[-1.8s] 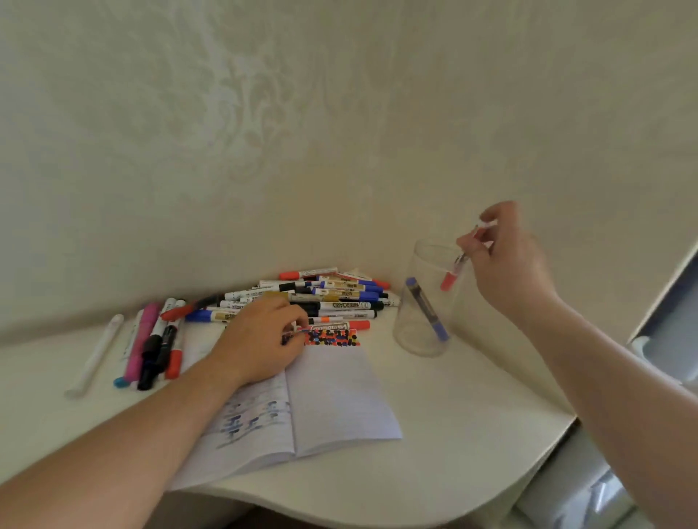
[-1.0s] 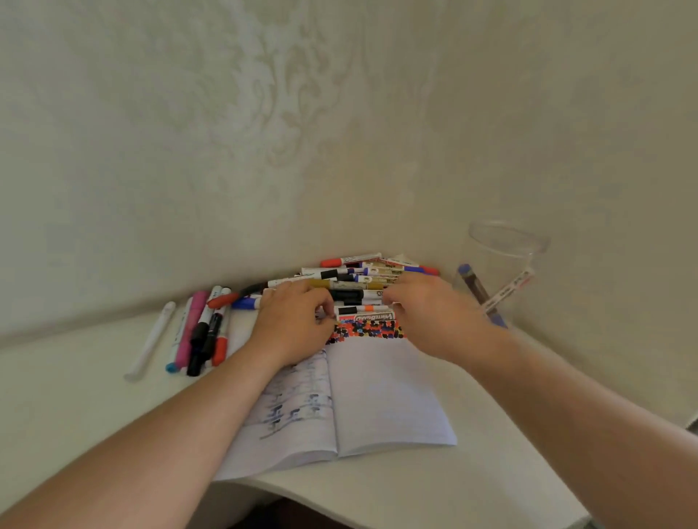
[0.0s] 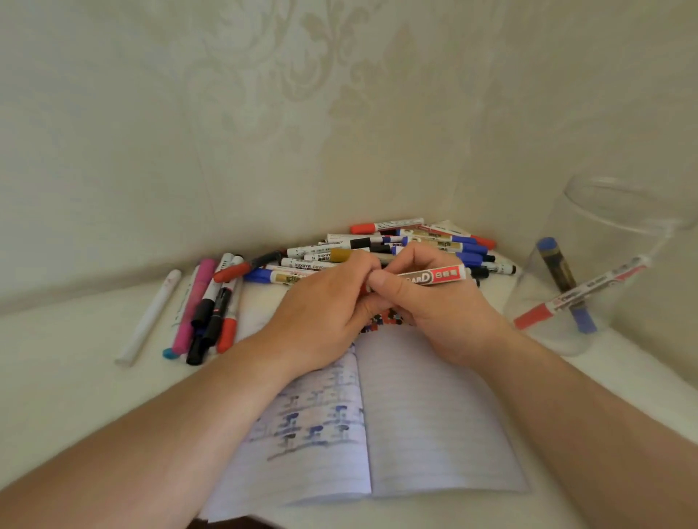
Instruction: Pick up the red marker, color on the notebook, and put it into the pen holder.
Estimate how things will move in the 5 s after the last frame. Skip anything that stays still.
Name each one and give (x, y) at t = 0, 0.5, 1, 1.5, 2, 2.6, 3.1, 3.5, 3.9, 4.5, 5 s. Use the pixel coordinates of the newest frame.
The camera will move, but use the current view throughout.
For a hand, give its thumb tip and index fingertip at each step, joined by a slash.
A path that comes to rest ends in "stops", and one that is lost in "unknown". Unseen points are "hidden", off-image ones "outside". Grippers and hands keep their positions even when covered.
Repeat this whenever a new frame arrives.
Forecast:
white marker with red cap: (420, 278) (437, 277) (443, 292) (432, 296) (434, 296) (436, 296) (442, 276) (404, 281) (390, 271) (401, 264) (689, 191)
left hand: (396, 293)/(379, 284) (393, 319)/(365, 282) (386, 349)/(380, 313) (384, 348)/(379, 312) (383, 350)/(379, 313) (384, 351)/(378, 314) (350, 288)/(354, 285) (361, 297)/(363, 294) (345, 261)/(358, 263) (366, 286)/(363, 288) (373, 342)/(387, 318)
right hand: (373, 279)/(391, 282) (399, 275)/(415, 276) (397, 302)/(409, 308) (395, 311)/(404, 316) (398, 312)/(407, 317) (398, 308)/(407, 315) (407, 270)/(421, 272) (423, 267)/(402, 274) (419, 258)/(412, 264) (411, 237)/(428, 227) outside

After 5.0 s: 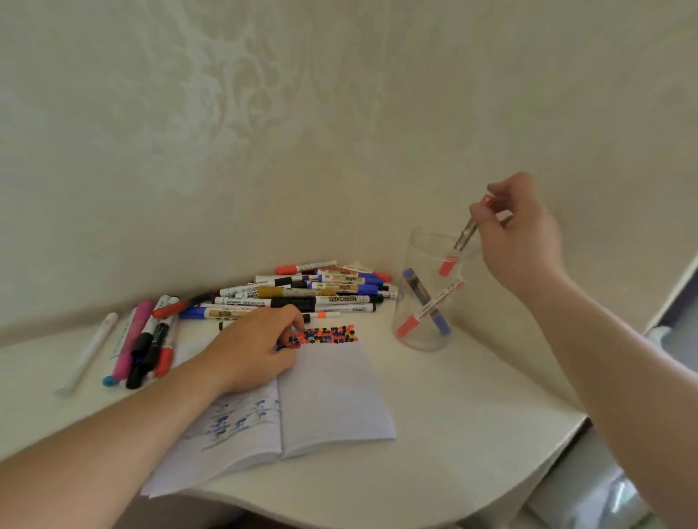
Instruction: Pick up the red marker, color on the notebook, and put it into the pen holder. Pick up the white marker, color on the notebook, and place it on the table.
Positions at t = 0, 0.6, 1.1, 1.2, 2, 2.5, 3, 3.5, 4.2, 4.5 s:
white marker with red cap: (467, 236) (432, 306) stops
all-white marker: (87, 353) (87, 353) (87, 353) (87, 351) (315, 310) (339, 294) (332, 307) stops
left hand: (292, 352)/(302, 333) (292, 341)/(302, 339) (100, 335)/(113, 319) (93, 363)/(90, 343) (295, 319)/(311, 308) (297, 358)/(298, 330) stops
right hand: (477, 203)/(488, 194) (456, 210)/(452, 231) (295, 318)/(291, 327) (288, 319)/(282, 325) (289, 297)/(269, 286) (304, 316)/(318, 313) (310, 325)/(323, 327) (306, 329)/(319, 330) stops

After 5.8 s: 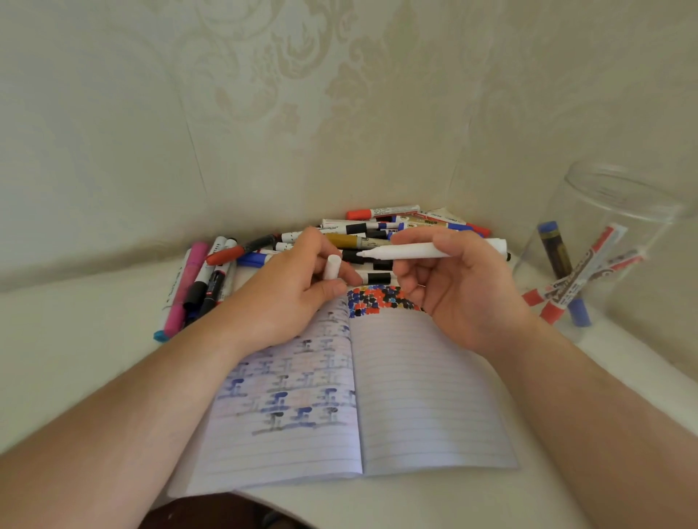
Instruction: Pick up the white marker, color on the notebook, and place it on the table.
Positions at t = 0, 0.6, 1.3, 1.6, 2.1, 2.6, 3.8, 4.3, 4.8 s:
all-white marker: (431, 250) (400, 262) (367, 256) (372, 255) (20, 269) outside (7, 308) stops
white marker with light blue end: (172, 297) (172, 297) (172, 297) (172, 297) (172, 297) (172, 297) (298, 225) (432, 249) (472, 241)
left hand: (344, 282)/(342, 266) (351, 279)/(359, 271) (320, 245)/(321, 253) (330, 252)/(337, 251) (0, 277)/(8, 284) outside (281, 245)/(290, 225) (392, 271)/(403, 255) (388, 294)/(385, 247)
right hand: (429, 244)/(391, 246) (400, 251)/(405, 257) (393, 258)/(401, 268) (393, 258)/(401, 265) (389, 285)/(385, 254) (385, 288)/(378, 275) (385, 262)/(383, 238) (420, 231)/(420, 244) (442, 234)/(427, 231)

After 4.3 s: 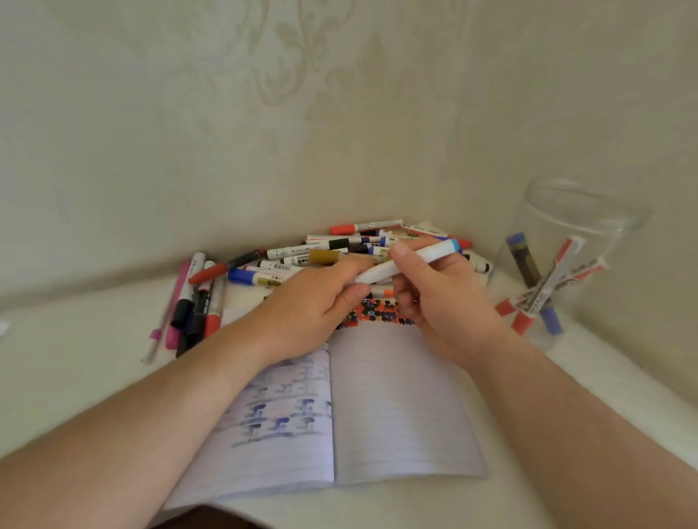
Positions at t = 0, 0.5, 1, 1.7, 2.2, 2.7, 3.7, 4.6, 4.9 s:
white marker with light blue end: (401, 264) (436, 255) (419, 281) (415, 284) (411, 287) (413, 286) (379, 266) (351, 262) (246, 262)
left hand: (367, 285)/(379, 269) (362, 308)/(360, 262) (361, 347)/(358, 309) (360, 346)/(356, 311) (361, 345)/(357, 311) (360, 346)/(355, 303) (337, 272)/(347, 266) (320, 241)/(326, 252) (212, 263)/(223, 251)
right hand: (392, 247)/(391, 259) (413, 249)/(397, 246) (381, 300)/(390, 305) (376, 304)/(387, 310) (372, 303)/(386, 310) (375, 307)/(388, 311) (418, 244)/(362, 260) (386, 248)/(385, 265) (370, 273)/(365, 255)

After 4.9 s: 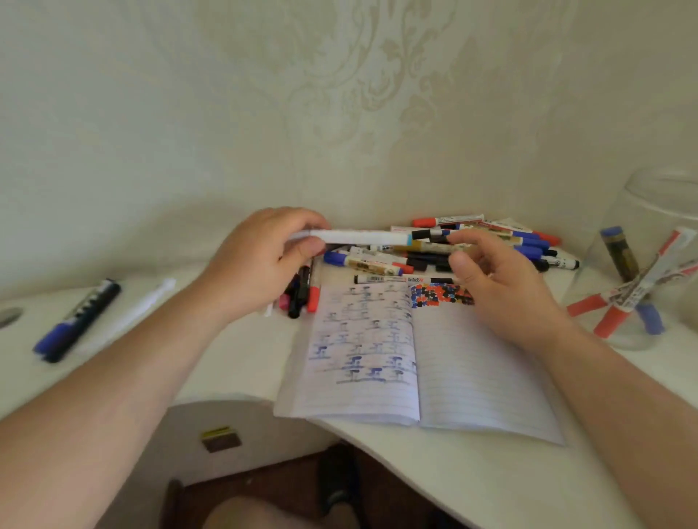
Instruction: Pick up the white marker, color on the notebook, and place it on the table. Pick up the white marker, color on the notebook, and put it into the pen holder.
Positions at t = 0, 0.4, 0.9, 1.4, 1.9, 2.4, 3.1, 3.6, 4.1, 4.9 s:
white marker with light blue end: (349, 237) (144, 311) (164, 291) (185, 270) (185, 270) (185, 270) (185, 270) (185, 270) (185, 270) hidden
thin white marker with orange band: hidden hidden hidden (440, 235) (488, 241) (483, 260) (500, 270) (484, 280) stops
left hand: (318, 239)/(326, 230) (133, 329)/(113, 342) (193, 294)/(192, 272) (428, 236)/(439, 221) (418, 233)/(430, 245) (451, 273)/(436, 270) (440, 321)/(437, 294) (439, 320)/(434, 295) (440, 320)/(435, 295) (435, 316)/(436, 288)
right hand: (451, 256)/(447, 240) (462, 268)/(459, 258) (455, 280)/(456, 275) (477, 247)/(471, 253) (456, 250)/(455, 251) (441, 250)/(466, 261) (449, 276)/(469, 283) (439, 290)/(460, 296) (440, 293)/(459, 298) (444, 295)/(460, 298)

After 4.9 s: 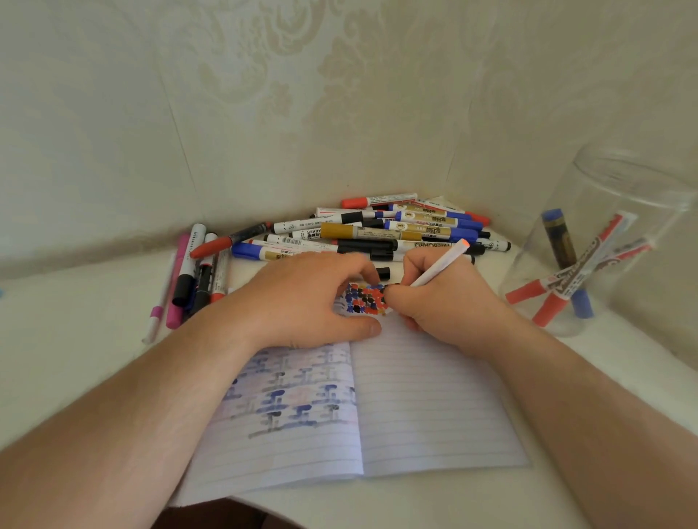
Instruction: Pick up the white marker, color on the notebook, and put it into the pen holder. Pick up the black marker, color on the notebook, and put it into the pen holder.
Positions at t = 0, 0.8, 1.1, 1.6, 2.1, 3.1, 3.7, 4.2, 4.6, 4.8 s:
thin white marker with orange band: (431, 272) (414, 255) (417, 253) (420, 239) outside (621, 281) stops
white marker with black cap: (381, 273) (381, 273) (381, 273) (381, 273) (381, 273) (372, 275) (444, 243) (431, 243) (434, 237) (444, 238)
left hand: (380, 320)/(379, 284) (358, 265)/(366, 266) (359, 261)/(368, 262) (365, 268)/(373, 263) (338, 267)/(345, 262) (374, 278)/(371, 264) (382, 262)/(392, 249) (394, 265)/(377, 258) (396, 266)/(391, 260) (406, 278)/(401, 252)
right hand: (388, 293)/(406, 296) (435, 257)/(409, 253) (409, 243)/(417, 249) (417, 231)/(414, 236) outside (405, 265)/(399, 237) (410, 229)/(413, 237) (398, 236)/(422, 252) (394, 231)/(420, 250) (392, 229)/(425, 248)

